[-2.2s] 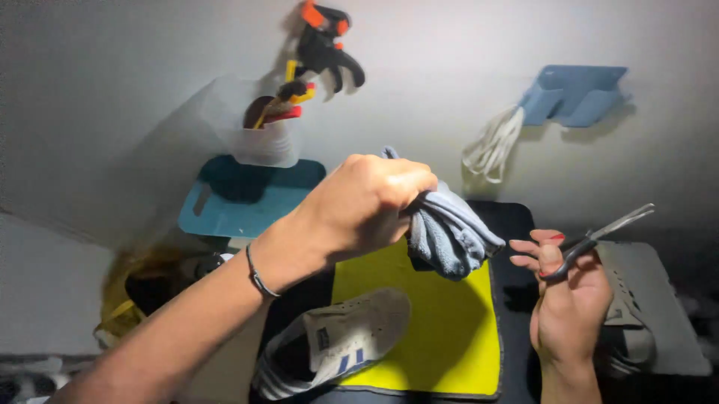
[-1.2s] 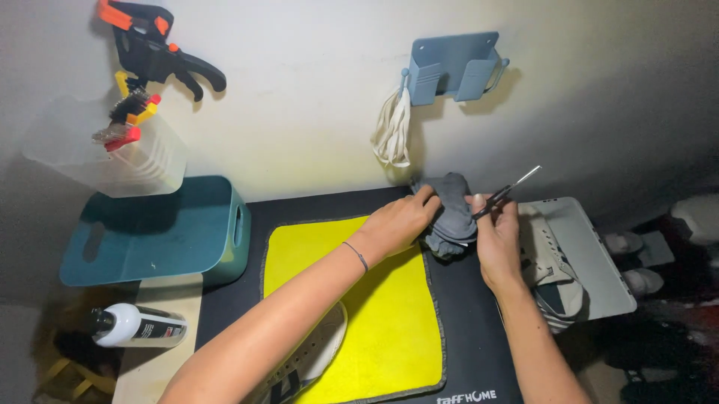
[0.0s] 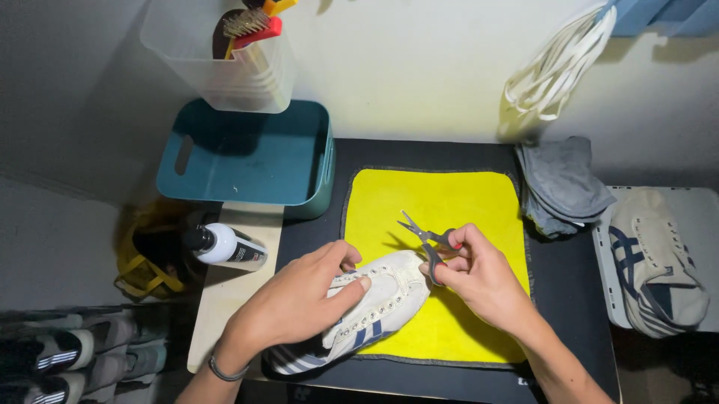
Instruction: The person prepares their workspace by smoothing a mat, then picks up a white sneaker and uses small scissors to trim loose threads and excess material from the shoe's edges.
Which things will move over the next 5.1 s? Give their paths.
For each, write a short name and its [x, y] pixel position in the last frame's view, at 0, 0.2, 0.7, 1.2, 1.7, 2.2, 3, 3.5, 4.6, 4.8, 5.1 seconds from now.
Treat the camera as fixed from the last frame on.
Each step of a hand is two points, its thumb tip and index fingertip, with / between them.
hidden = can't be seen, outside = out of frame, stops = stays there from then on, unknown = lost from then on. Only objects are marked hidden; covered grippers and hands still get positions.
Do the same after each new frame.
small black and red scissors: [428, 241] [427, 244] [446, 231] [473, 196] [471, 233] [464, 216] [456, 237] [450, 233] [453, 233] [453, 233] [459, 231]
white sneaker with blue stripes: [352, 314] [349, 316] [362, 320] [407, 314] [402, 311] stops
left hand: [370, 284]/[359, 266] [366, 287]/[363, 265] [400, 252]/[395, 284] [432, 220]/[463, 221] [421, 213]/[436, 209] [414, 223]/[419, 209] [402, 208]/[401, 205] [402, 219]/[402, 202] stops
right hand: [429, 268]/[450, 258] [427, 274]/[450, 258] [436, 262]/[449, 238] [450, 225]/[466, 206] [466, 262]/[495, 250] [465, 243]/[488, 237] [469, 263]/[486, 249] [467, 256]/[479, 244] [467, 257]/[482, 245] [466, 252]/[479, 243] [472, 257]/[491, 244]

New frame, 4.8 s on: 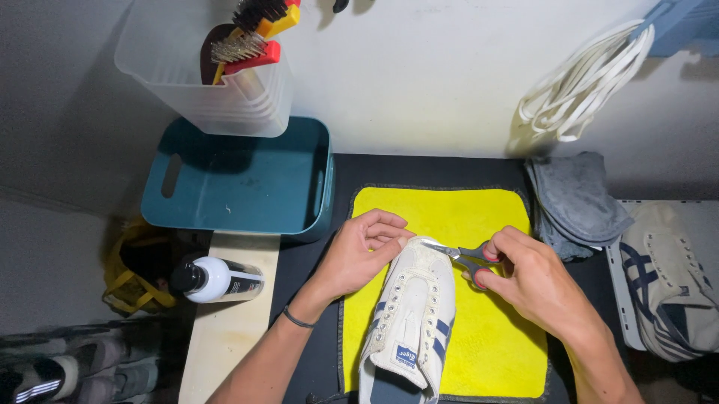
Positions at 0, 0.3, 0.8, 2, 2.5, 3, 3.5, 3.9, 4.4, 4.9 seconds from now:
small black and red scissors: [463, 256] [469, 255] [472, 261] [464, 257] [465, 263] [465, 262] [465, 258] [464, 257] [481, 247] [489, 250]
left hand: [410, 247]/[408, 228] [410, 247]/[408, 226] [412, 247]/[409, 227] [411, 249]/[409, 227] [411, 247]/[408, 227] [410, 247]/[408, 227] [410, 248]/[408, 227] [411, 250]/[409, 227] [413, 243]/[424, 225] [435, 283]/[449, 261]
right hand: [477, 277]/[491, 268] [484, 282]/[504, 269] [489, 276]/[503, 271] [478, 274]/[492, 268] [482, 289]/[503, 277] [480, 289]/[499, 276] [481, 286]/[500, 274] [479, 277]/[496, 273] [470, 270]/[498, 276] [475, 273]/[503, 285]

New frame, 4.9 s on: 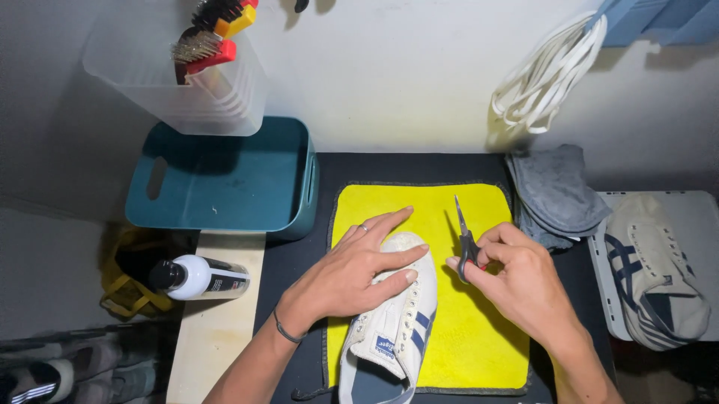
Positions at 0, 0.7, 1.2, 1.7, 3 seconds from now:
small black and red scissors: [467, 242] [464, 259] [455, 261] [455, 257] [449, 250]
white sneaker with blue stripes: [390, 321] [394, 326] [364, 342] [364, 332] [362, 325]
left hand: [411, 276]/[427, 254] [379, 341]/[382, 319] [352, 327]/[359, 311] [350, 327]/[364, 309] [319, 282]/[374, 281]
right hand: [454, 266]/[482, 277] [469, 284]/[484, 290] [448, 286]/[446, 282] [412, 309]/[416, 300] [434, 283]/[420, 266]

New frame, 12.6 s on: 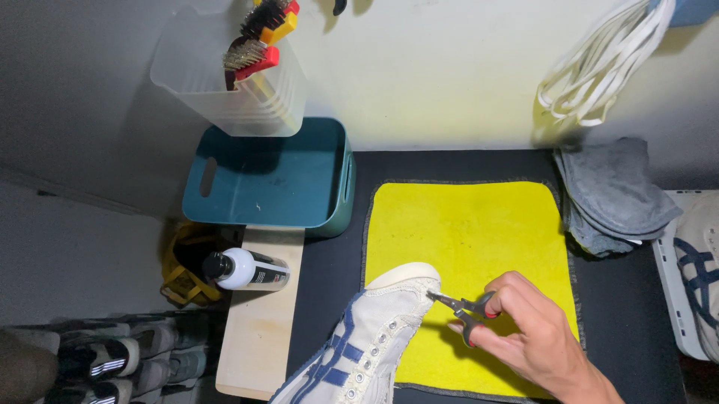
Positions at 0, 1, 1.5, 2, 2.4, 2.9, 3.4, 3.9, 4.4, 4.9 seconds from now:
small black and red scissors: [463, 307] [464, 310] [468, 312] [476, 301] [475, 309] stops
right hand: [462, 327]/[496, 319] [470, 320]/[497, 318] [476, 325]/[505, 318] [492, 318]/[513, 296] [492, 321]/[510, 299] [488, 327]/[505, 304] [488, 317]/[511, 304] stops

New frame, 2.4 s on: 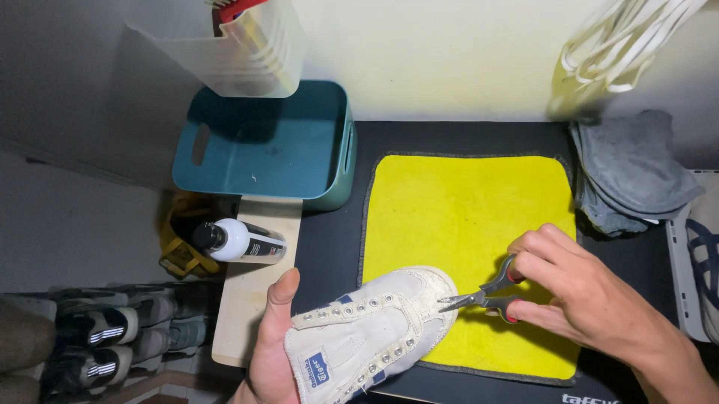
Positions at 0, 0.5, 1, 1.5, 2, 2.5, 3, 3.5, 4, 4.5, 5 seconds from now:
white sneaker with blue stripes: [355, 336] [350, 332] [353, 326] [354, 322] [359, 321] [359, 320] [361, 317] [356, 316] stops
left hand: [286, 269]/[398, 291] [291, 260]/[396, 288] [299, 255]/[397, 287] [303, 248]/[400, 283] [312, 248]/[404, 282] [313, 246]/[409, 282] [320, 242]/[412, 278] [307, 247]/[398, 282] [308, 248]/[399, 282] [313, 262]/[399, 287] [314, 273]/[391, 289]
right hand: [501, 311]/[521, 288] [495, 316]/[515, 293] [496, 307]/[522, 294] [495, 301]/[523, 296] [497, 300]/[523, 293] [494, 304]/[518, 294] [489, 303]/[514, 294] [492, 312]/[518, 292] [494, 307]/[523, 292] [492, 300]/[519, 292] [487, 306]/[516, 295]

